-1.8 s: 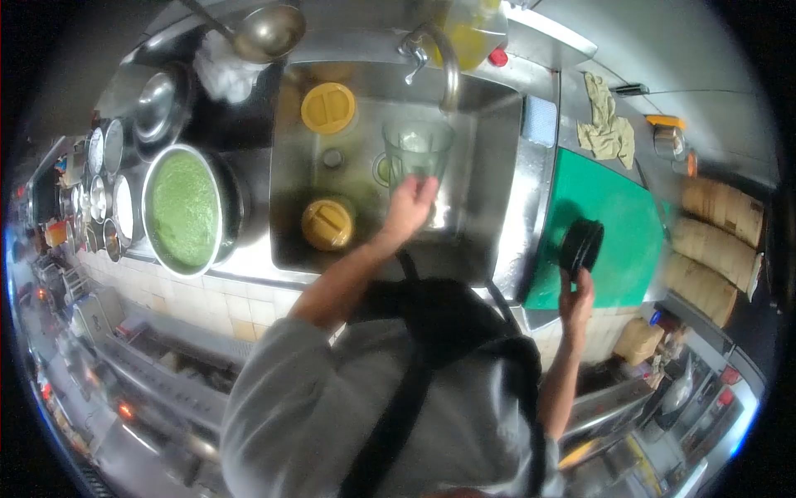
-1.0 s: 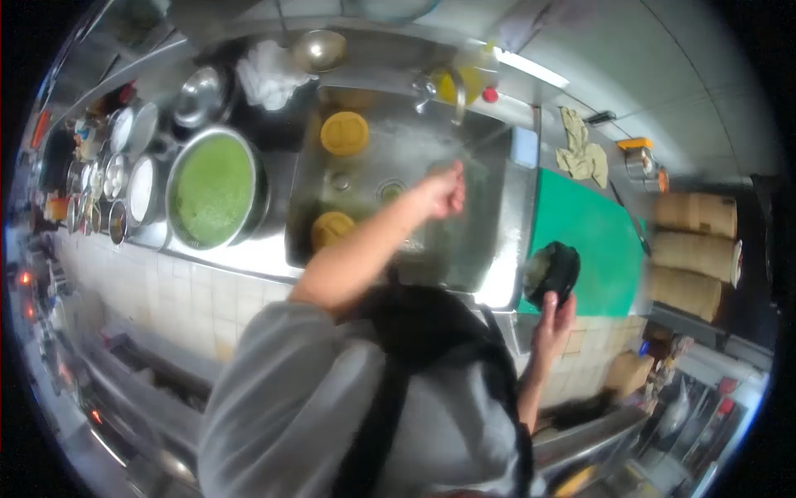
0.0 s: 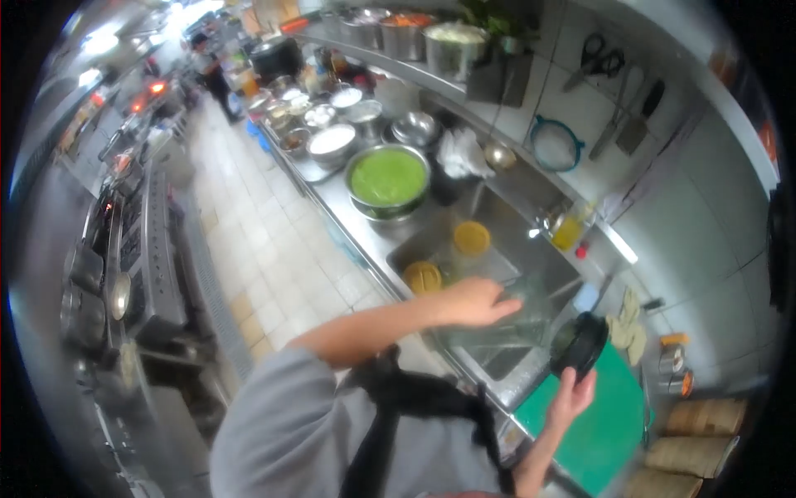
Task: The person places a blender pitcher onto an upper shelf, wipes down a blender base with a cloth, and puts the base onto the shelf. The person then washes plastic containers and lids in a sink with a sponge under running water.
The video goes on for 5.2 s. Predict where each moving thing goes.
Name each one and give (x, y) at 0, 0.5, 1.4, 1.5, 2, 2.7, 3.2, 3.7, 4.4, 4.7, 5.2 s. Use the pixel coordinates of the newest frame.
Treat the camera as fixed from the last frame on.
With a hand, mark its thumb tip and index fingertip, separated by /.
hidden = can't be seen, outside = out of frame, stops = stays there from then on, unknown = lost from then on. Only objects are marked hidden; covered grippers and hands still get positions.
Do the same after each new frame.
clear blender pitcher: (507, 319) (283, 270) (200, 223) (192, 208) (173, 158) (183, 96) (214, 10) outside outside outside outside
black blender lid: (578, 346) (312, 257) (216, 201) (204, 189) (184, 140) (189, 77) hidden hidden hidden hidden hidden
left hand: (513, 308)/(488, 307) (267, 296)/(261, 295) (198, 231)/(191, 237) (188, 214)/(184, 223) (165, 169)/(165, 169) (172, 105)/(169, 100) (183, 9)/(188, 4) unknown
right hand: (570, 369)/(580, 357) (310, 308)/(309, 297) (215, 185)/(221, 165) (225, 170)/(239, 151) (204, 180)/(208, 164) (206, 124)/(217, 106) (249, 99)/(254, 89) unknown

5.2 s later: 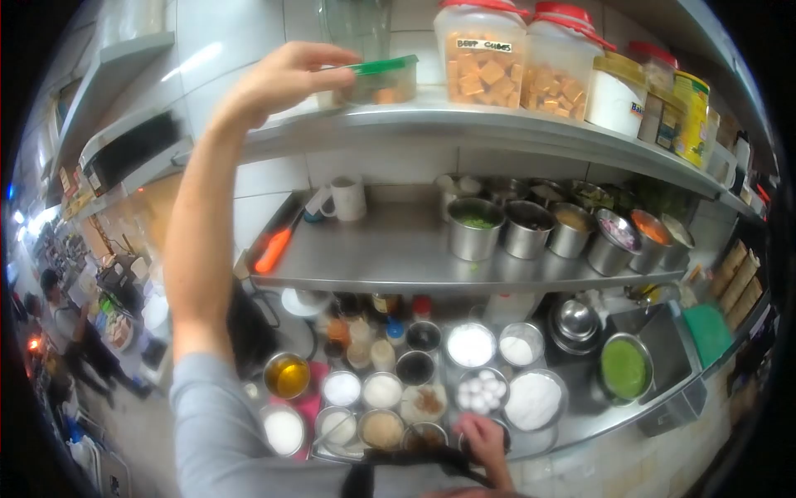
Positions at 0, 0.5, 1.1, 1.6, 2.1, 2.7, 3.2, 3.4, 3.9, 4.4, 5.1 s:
left hand: (353, 73)/(347, 57) (328, 80)/(339, 69) (333, 12)/(310, 23) unknown

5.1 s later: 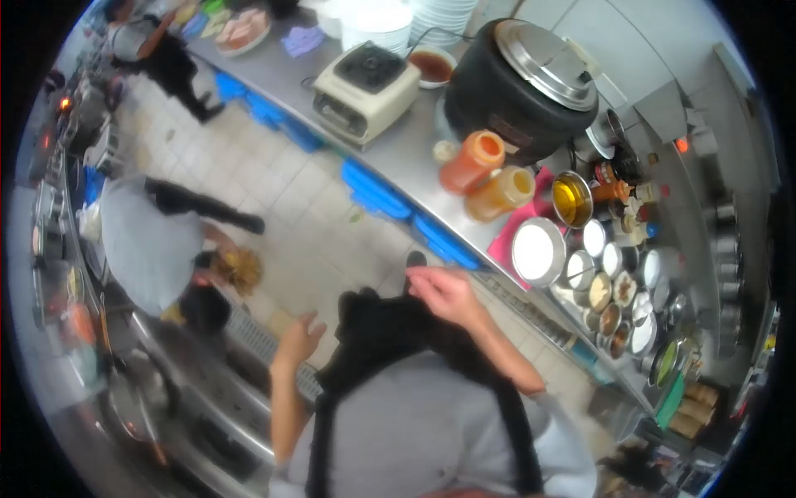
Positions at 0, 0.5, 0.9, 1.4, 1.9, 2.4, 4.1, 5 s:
black power cord: (433, 32) (433, 32) (433, 32) (433, 32) (433, 32) (463, 32) outside (409, 102)
left hand: (323, 326)/(313, 312) (344, 228)/(335, 212) (301, 203)/(293, 204) (266, 222)/(262, 226) (257, 197)/(254, 205) (251, 201)/(249, 209) (329, 47)/(302, 24) (346, 48)/(340, 24)
right hand: (416, 280)/(412, 272) (562, 186)/(561, 177) (595, 93)/(593, 86) (609, 64)/(609, 65) (590, 66)/(593, 71) (575, 71)/(576, 83) unknown

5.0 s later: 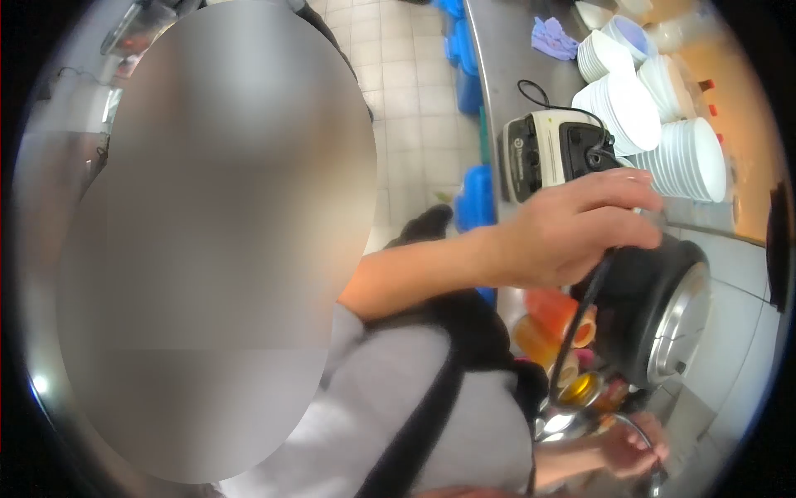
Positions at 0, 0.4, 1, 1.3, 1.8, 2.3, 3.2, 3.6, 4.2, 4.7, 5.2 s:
cream and black blender base: (557, 152) (557, 152) (557, 152) (557, 152) (571, 165) (579, 160) stops
black power cord: (585, 305) (498, 244) (417, 131) (467, 102) (494, 89) (443, 66) (464, 72) (445, 59) (447, 50) (466, 59) (421, 78)
purple cloth: (553, 37) (553, 37) (553, 37) (553, 37) (553, 37) (553, 37) (553, 37) (553, 37) (622, 58) (550, 159) (584, 143)
left hand: (619, 242)/(650, 234) (443, 161)/(461, 160) (463, 33)/(483, 51) (526, 81)/(525, 92) (535, 116)/(521, 131) (546, 29)/(536, 35) (549, 11)/(548, 24) (579, 21)/(582, 13) (595, 54)/(611, 54) (542, 130)/(546, 152) (584, 113)/(605, 121)
right hand: (649, 455)/(652, 450) (613, 360)/(622, 355) (571, 191)/(600, 187) (584, 217)/(603, 223) (593, 211)/(601, 222) (593, 220)/(602, 230) (513, 37)/(514, 39) (494, 47)/(498, 58) (489, 65)/(489, 71) (476, 81)/(477, 84) (472, 88)/(473, 92)

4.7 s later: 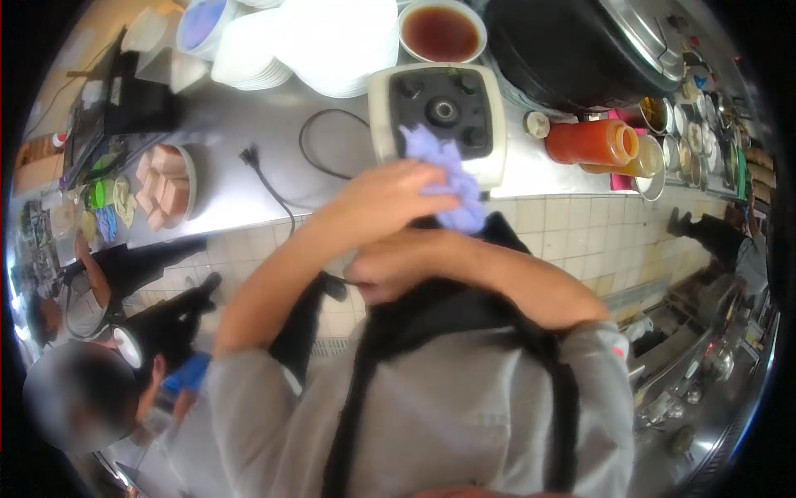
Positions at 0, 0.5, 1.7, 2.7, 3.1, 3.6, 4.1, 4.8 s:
black power cord: (290, 222) (331, 271) (335, 216) (308, 187) (307, 180) (314, 109) (327, 106) (308, 116)
purple cloth: (445, 178) (430, 143) (616, 120) (249, 48) stops
left hand: (422, 207)/(454, 207) (406, 172)/(415, 137) (590, 132)/(598, 91) (286, 249)/(249, 141) (345, 209)/(335, 184) (367, 141)/(381, 148) (377, 137)/(396, 143) (335, 137)/(346, 141)
right hand: (370, 290)/(369, 281) (378, 291)/(378, 282) (414, 271)/(397, 255) (324, 224)/(339, 217) (318, 213)/(324, 199) (487, 115)/(506, 92) (491, 115)/(508, 98) (498, 56)/(501, 39)

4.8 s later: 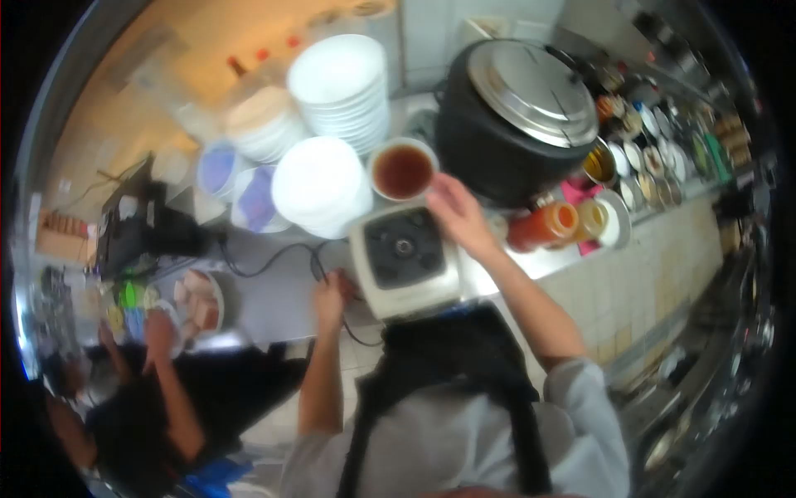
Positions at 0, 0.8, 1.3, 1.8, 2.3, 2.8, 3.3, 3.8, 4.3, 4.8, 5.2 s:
cream and black blender base: (405, 260) (405, 260) (405, 260) (405, 260) (405, 260) (405, 260) (408, 260) (411, 260) (419, 257) (404, 261) (350, 271)
black power cord: (311, 255) (318, 244) (323, 244) (311, 246) (297, 235) (297, 221) (314, 224) (321, 246) (321, 246) (314, 270) (294, 276)
left hand: (333, 272)/(343, 274) (336, 278)/(339, 274) (337, 278)/(334, 274) (326, 264)/(325, 262) (332, 224)/(339, 234) (330, 202)/(332, 213) (331, 225)/(334, 230) (357, 262)/(377, 268) (359, 258)/(380, 263) (319, 266)/(317, 268) (299, 282)/(290, 276)
right hand: (431, 196)/(436, 175) (353, 127)/(368, 128) (350, 112)/(361, 112) (419, 156)/(422, 129) (464, 242)/(466, 217) (467, 258)/(470, 232) (457, 259)/(464, 237) (438, 243)/(452, 225) (457, 237)/(461, 223) (450, 249)/(455, 224) (343, 226)/(326, 200)

